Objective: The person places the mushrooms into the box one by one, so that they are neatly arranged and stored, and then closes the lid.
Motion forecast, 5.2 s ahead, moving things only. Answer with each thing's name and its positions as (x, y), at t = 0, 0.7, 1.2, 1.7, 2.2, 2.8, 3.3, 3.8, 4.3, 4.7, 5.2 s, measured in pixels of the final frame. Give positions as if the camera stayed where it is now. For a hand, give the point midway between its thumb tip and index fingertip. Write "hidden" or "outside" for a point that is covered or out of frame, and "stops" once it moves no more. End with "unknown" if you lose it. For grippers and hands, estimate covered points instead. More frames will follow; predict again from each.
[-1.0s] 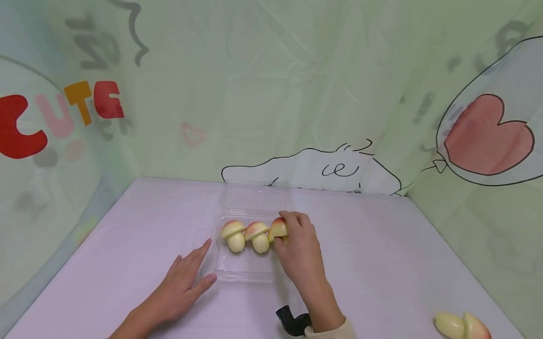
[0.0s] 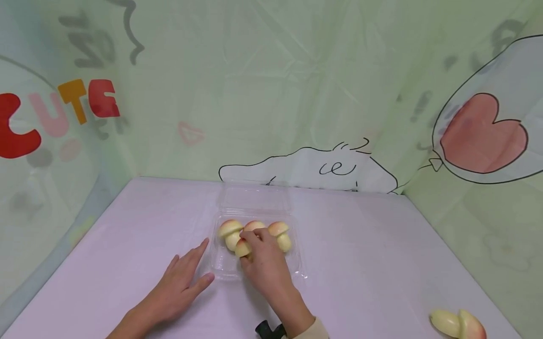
right hand: (257, 247) (257, 252) (257, 253) (262, 245) (281, 239) (308, 229) (323, 226) (341, 226) (360, 227) (374, 234) (407, 243)

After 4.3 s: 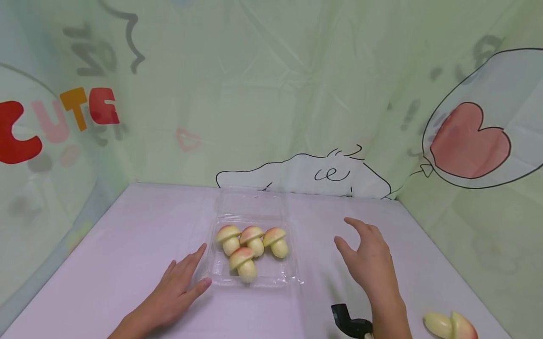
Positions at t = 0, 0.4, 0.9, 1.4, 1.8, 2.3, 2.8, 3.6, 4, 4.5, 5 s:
cream toy mushroom with pink cap: (451, 326) (451, 326) (451, 326) (451, 326) (451, 326) (451, 326) (440, 313) (424, 295) (418, 288) (416, 282) (411, 272)
right hand: (354, 230) (367, 236) (400, 246) (424, 258) (435, 272) (451, 289) unknown

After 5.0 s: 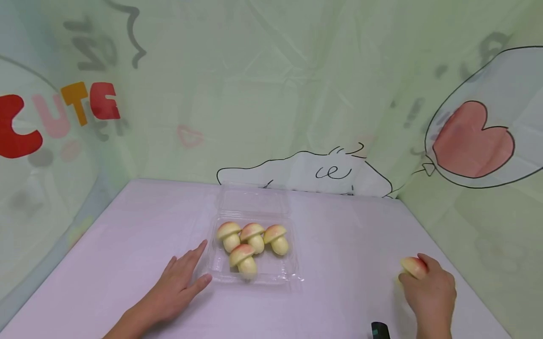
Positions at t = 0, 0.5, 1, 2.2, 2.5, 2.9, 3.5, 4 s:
cream toy mushroom with pink cap: (413, 271) (399, 254) (380, 245) (339, 232) (329, 230) (312, 231) (279, 243) (271, 253)
right hand: (427, 265) (412, 249) (393, 238) (351, 227) (341, 225) (324, 227) (291, 240) (283, 249)

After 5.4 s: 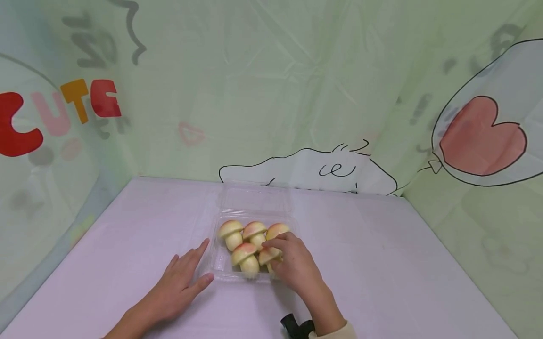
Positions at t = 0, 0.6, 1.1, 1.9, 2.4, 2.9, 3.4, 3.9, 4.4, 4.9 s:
right hand: (283, 255) (300, 230) (310, 220) (308, 211) (306, 211) (305, 210) (307, 214) (309, 215) (314, 217) (311, 222)

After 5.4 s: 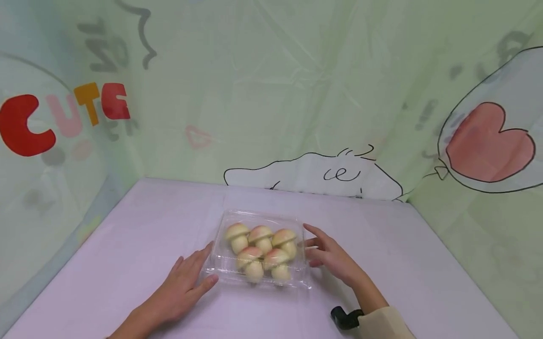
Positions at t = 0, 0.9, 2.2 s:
right hand: (316, 238) (321, 264) (315, 269)

